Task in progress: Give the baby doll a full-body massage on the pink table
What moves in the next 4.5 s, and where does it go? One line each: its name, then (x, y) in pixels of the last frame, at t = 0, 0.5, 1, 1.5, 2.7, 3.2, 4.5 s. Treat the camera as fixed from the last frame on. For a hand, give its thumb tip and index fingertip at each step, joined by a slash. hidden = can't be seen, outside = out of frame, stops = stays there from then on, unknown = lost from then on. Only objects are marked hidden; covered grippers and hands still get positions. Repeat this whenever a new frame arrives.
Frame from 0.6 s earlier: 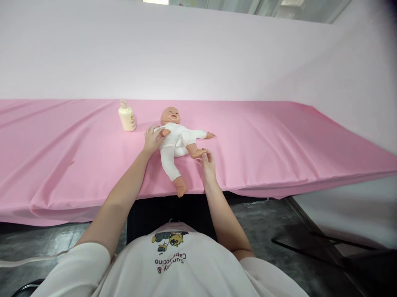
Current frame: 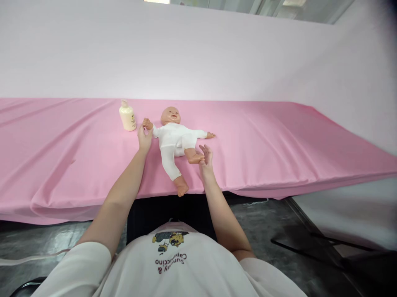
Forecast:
left hand: (153, 128)/(147, 123) (164, 136)/(166, 130) (164, 137)/(168, 133) (155, 130)/(152, 124) (164, 137)/(166, 131) (153, 127)/(149, 124) (160, 133)/(158, 126)
right hand: (202, 160)/(204, 145) (198, 153)/(199, 152) (193, 155)/(194, 153) (216, 157)/(207, 147) (201, 152)/(198, 153) (210, 161)/(207, 147) (212, 154)/(204, 149)

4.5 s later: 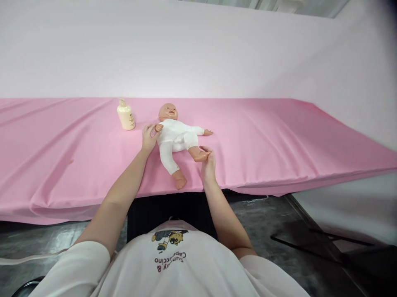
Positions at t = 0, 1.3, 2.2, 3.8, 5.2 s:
left hand: (159, 132)/(157, 125) (162, 135)/(164, 129) (162, 134)/(164, 129) (149, 125)/(147, 121) (161, 132)/(162, 124)
right hand: (211, 152)/(203, 148) (202, 150)/(199, 151) (201, 150)/(192, 154) (221, 152)/(220, 148) (195, 159)/(201, 153)

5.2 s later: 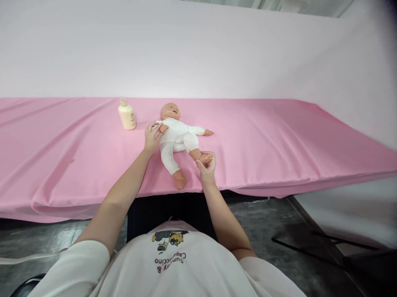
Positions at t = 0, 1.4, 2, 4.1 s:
left hand: (162, 132)/(163, 124) (167, 135)/(170, 130) (167, 136)/(171, 132) (149, 134)/(139, 126)
right hand: (196, 159)/(202, 154) (190, 157)/(195, 153) (189, 158)/(194, 153) (192, 178)/(193, 173)

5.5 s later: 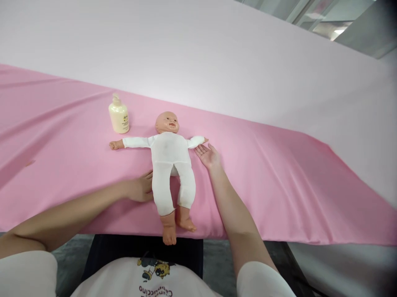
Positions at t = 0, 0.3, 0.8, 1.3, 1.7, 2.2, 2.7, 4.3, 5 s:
left hand: (161, 195)/(170, 177) (156, 226)/(183, 207) (148, 205)/(169, 208) (159, 166)/(170, 184) (159, 165)/(171, 181) (155, 181)/(169, 208) (154, 172)/(166, 198) (155, 171)/(171, 181) (158, 174)/(172, 181)
right hand: (208, 144)/(203, 144) (203, 144)/(203, 142) (196, 143)/(209, 133) (189, 149)/(194, 138) (185, 153)/(181, 146) (205, 142)/(210, 136) (197, 145)/(209, 137) (190, 151)/(193, 141) (189, 151)/(191, 140)

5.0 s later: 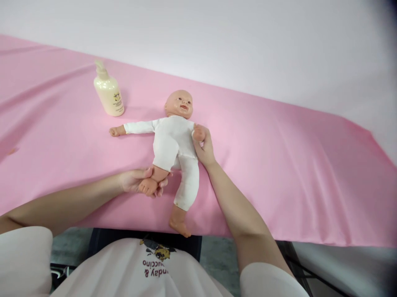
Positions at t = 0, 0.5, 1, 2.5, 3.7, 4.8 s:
left hand: (152, 169)/(170, 176) (127, 214)/(162, 210) (152, 165)/(168, 176) (145, 199)/(159, 210) (151, 172)/(165, 184) (152, 156)/(164, 177)

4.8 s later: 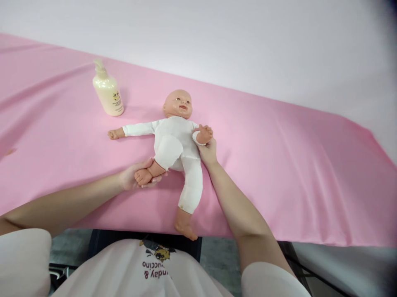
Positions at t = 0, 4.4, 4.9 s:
left hand: (152, 156)/(164, 178) (153, 153)/(162, 171) (138, 201)/(149, 219)
right hand: (193, 138)/(195, 130) (191, 143)/(185, 134) (203, 133)/(208, 128)

